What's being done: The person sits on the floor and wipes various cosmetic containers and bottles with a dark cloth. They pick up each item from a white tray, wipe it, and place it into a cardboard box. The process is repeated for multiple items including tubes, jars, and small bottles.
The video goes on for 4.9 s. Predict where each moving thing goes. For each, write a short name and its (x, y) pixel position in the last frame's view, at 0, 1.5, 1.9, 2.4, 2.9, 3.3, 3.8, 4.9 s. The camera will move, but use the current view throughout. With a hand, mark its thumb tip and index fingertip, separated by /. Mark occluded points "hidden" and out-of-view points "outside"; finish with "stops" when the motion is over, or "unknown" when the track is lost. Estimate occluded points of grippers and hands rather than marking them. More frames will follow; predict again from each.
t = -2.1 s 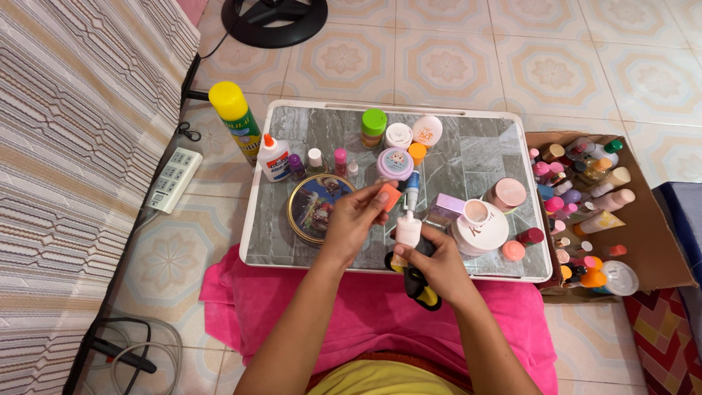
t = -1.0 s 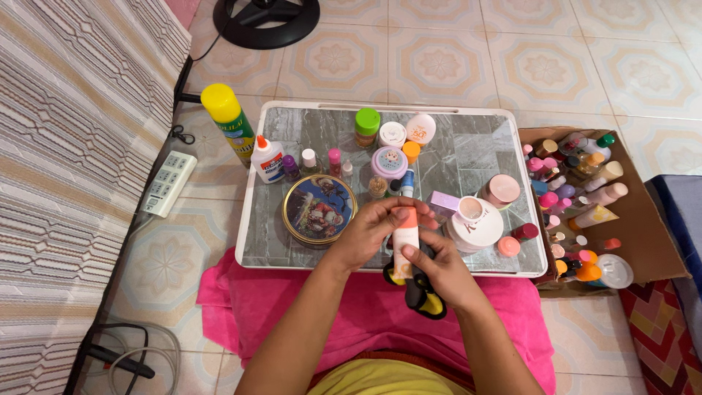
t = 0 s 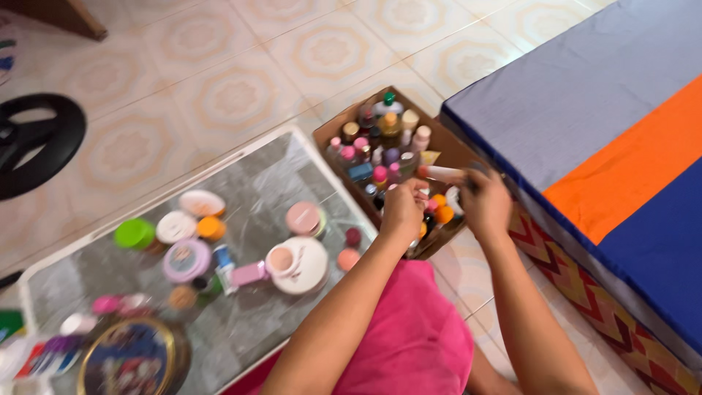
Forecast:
dark grey and yellow cloth: (478, 176) (441, 159) (327, 245) (255, 289) (248, 300) (171, 368) (229, 326) (163, 376)
pale pink cosmetic tube: (446, 174) hidden (433, 186) stops
coral tube cap: (423, 172) hidden (445, 184) stops
square glass perfume bottle: (251, 282) (251, 282) (251, 282) (251, 282) (246, 301) (239, 318) (229, 340) hidden
rectangular lilac perfume cap: (249, 273) (249, 273) (249, 273) (249, 273) (234, 289) (226, 305) (216, 327) (190, 307)
left hand: (421, 198)/(426, 184) (426, 174)/(420, 168) (285, 236)/(277, 217) (214, 317)/(194, 296) (242, 306)/(217, 288) (207, 355)/(181, 339) (222, 356)/(205, 343) (179, 342)/(193, 307)
right hand: (460, 183)/(464, 173) (432, 130)/(435, 127) (323, 243)/(311, 227) (241, 294)/(229, 258) (246, 309)/(225, 287) (172, 357)/(154, 349) (222, 309)/(215, 298) (168, 365)/(155, 310)

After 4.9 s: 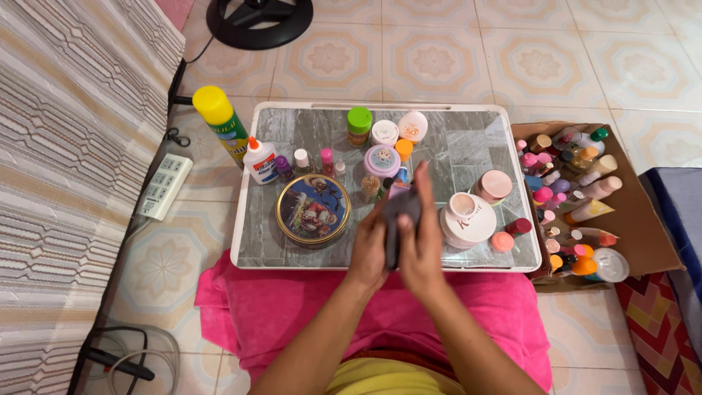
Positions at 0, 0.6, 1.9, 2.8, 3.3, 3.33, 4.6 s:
dark grey and yellow cloth: (398, 219) (407, 206) (395, 240) (389, 230) (416, 197) (416, 197) (413, 241)
square glass perfume bottle: hidden (391, 240) hidden hidden (394, 229) stops
rectangular lilac perfume cap: (399, 191) (387, 214) hidden (390, 197) (396, 211) (396, 211) (388, 201)
left hand: (387, 209)/(401, 192) (383, 216)/(392, 235) (379, 213)/(394, 210) (369, 204)/(397, 205) (389, 211)/(399, 215) (388, 213)/(399, 215) (403, 210)/(400, 198)
right hand: (405, 215)/(424, 172) (403, 204)/(413, 185) (386, 237)/(391, 209) (384, 234)/(406, 188) (405, 194)/(413, 168) (406, 195)/(414, 170) (389, 235)/(400, 217)

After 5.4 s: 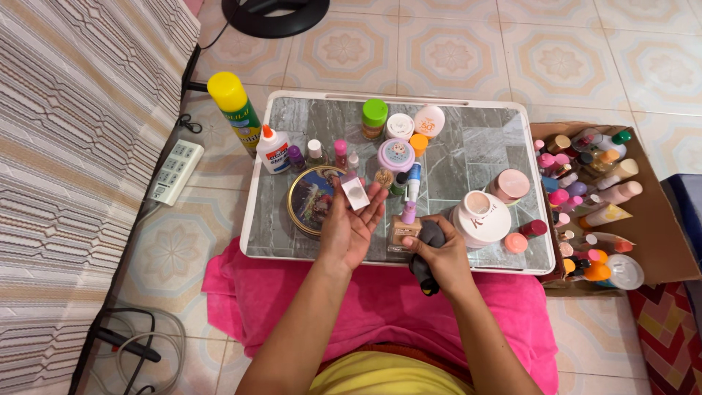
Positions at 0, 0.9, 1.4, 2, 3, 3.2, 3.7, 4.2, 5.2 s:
dark grey and yellow cloth: (429, 248) (424, 249) (461, 255) (658, 329) (624, 243) (623, 248) (642, 210) (450, 185) (358, 140)
square glass perfume bottle: (405, 233) (400, 237) (442, 223) (617, 298) hidden hidden hidden hidden hidden
rectangular lilac perfume cap: (354, 193) (395, 205) (452, 202) (648, 302) hidden hidden hidden hidden hidden
white glue bottle: (274, 153) (274, 153) (274, 153) (274, 153) (274, 153) (274, 153) (274, 153) (274, 153) (322, 178)
orange and white glue nozzle cap: (268, 133) (268, 133) (268, 133) (268, 133) (268, 133) (268, 133) (268, 133) (268, 133) (314, 129)
left hand: (336, 184)/(361, 182) (409, 211)/(396, 201) (449, 228)/(441, 190) (617, 308)/(645, 275) (583, 217)/(592, 207) (580, 217)/(589, 208) (642, 217)/(662, 197) (415, 169)/(420, 150) (307, 168)/(306, 160)
right hand: (405, 239)/(415, 226) (401, 241)/(412, 228) (445, 238)/(451, 228) (627, 318)/(655, 292) (584, 217)/(577, 203) (573, 227)/(577, 210) (633, 200)/(640, 193) (433, 183)/(425, 160) (335, 109)/(338, 96)

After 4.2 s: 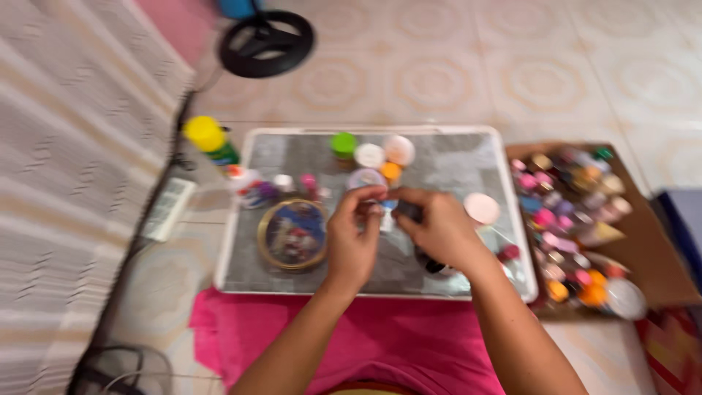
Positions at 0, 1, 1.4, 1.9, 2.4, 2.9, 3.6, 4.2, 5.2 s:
dark grey and yellow cloth: (415, 219) (319, 185) (361, 215) (370, 232) (380, 237) (354, 251) (366, 249) (348, 263) (373, 263)
white glue bottle: (248, 189) (299, 218) (374, 275) (364, 282) (373, 284) (368, 246) (364, 242) (355, 240) (368, 249)
orange and white glue nozzle cap: (235, 172) (285, 173) hidden hidden hidden (364, 205) (363, 205) (352, 203) (359, 225)
left hand: (378, 207)/(380, 189) (277, 212)/(279, 203) (349, 255)/(355, 245) (352, 257)/(353, 250) (357, 251)/(379, 265) (346, 240)/(359, 236) (343, 234)/(363, 235) (335, 231)/(349, 226) (348, 230)/(356, 218)
right hand: (398, 219)/(390, 197) (295, 158)/(299, 145) (352, 225)/(363, 197) (356, 252)/(361, 222) (402, 230)/(372, 219) (354, 250)/(376, 216) (357, 253)/(377, 223) (362, 271)/(361, 231) (351, 265)/(367, 243)

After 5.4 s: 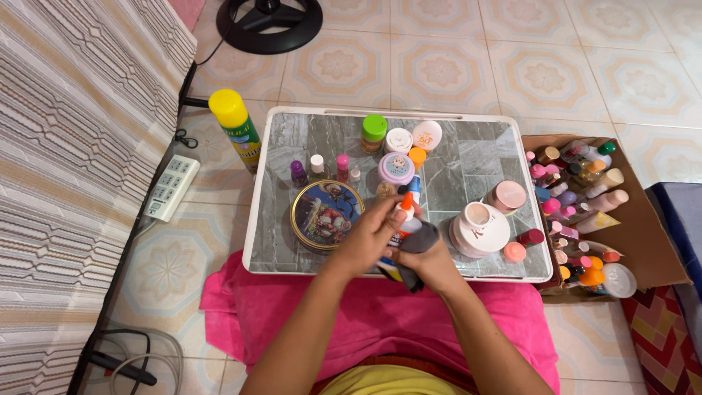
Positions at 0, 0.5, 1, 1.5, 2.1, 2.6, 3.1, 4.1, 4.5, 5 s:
dark grey and yellow cloth: (418, 247) (409, 231) (422, 239) (420, 240) (421, 243) (419, 245) (425, 247) (431, 249) (422, 247) (431, 249)
white glue bottle: (399, 238) (398, 226) (400, 236) (401, 234) (404, 234) (398, 239) (404, 242) (416, 235) (411, 236) (407, 247)
orange and white glue nozzle cap: (407, 204) (394, 198) (401, 199) (402, 199) (378, 178) (393, 204) (406, 201) (420, 202) (409, 201) (413, 204)
left hand: (402, 212)/(413, 206) (408, 204)/(400, 200) (398, 208)/(407, 194) (399, 214)/(404, 177) (386, 184)/(382, 172) (402, 213)/(398, 198) (414, 214)/(412, 189) (414, 210)/(412, 205) (415, 209)/(410, 205) (412, 211)/(418, 207)
right hand: (389, 253)/(397, 220) (393, 236)/(406, 212) (394, 247)/(403, 226) (393, 243)/(404, 221) (394, 242)/(406, 222) (392, 249)/(403, 232) (398, 251)/(410, 229) (407, 253)/(421, 229) (401, 253)/(410, 230) (403, 259)/(412, 231)

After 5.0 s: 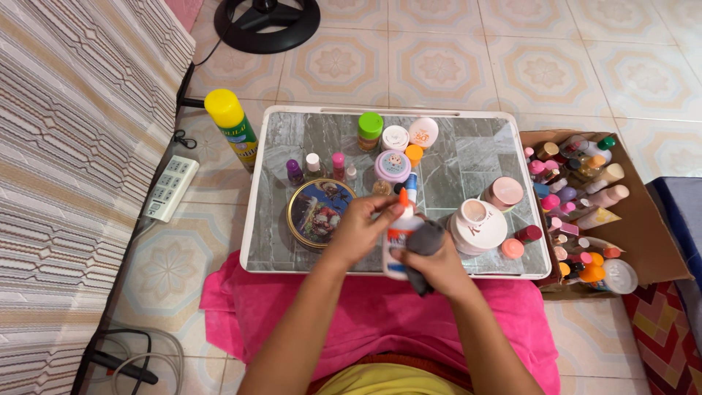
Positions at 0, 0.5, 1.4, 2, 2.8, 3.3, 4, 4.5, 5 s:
dark grey and yellow cloth: (423, 246) (422, 243) (664, 294) (633, 227) (681, 216) (503, 134) (473, 159) (408, 230) (421, 243)
white glue bottle: (399, 244) (400, 238) (580, 273) hidden hidden (606, 232) stops
orange and white glue nozzle cap: (404, 201) (401, 200) (636, 274) hidden hidden (625, 229) stops
white oval bottle with orange cap: (423, 133) (423, 133) (423, 133) (423, 133) (423, 133) (423, 133) (440, 195) (421, 210) (402, 226)
left hand: (403, 207)/(409, 203) (401, 207)/(402, 198) (558, 272)/(588, 250) (606, 252)/(606, 235) (633, 244)/(634, 229) (474, 172)/(474, 150) (437, 188)/(438, 179) (398, 227)/(405, 214) (395, 228)/(406, 212)
right hand: (395, 256)/(405, 228) (395, 252)/(403, 228) (616, 281)/(638, 257) (640, 232)/(640, 214) (669, 199)/(683, 197) (491, 142)/(499, 127) (457, 167)/(462, 137) (398, 237)/(411, 196) (411, 231)/(416, 198)

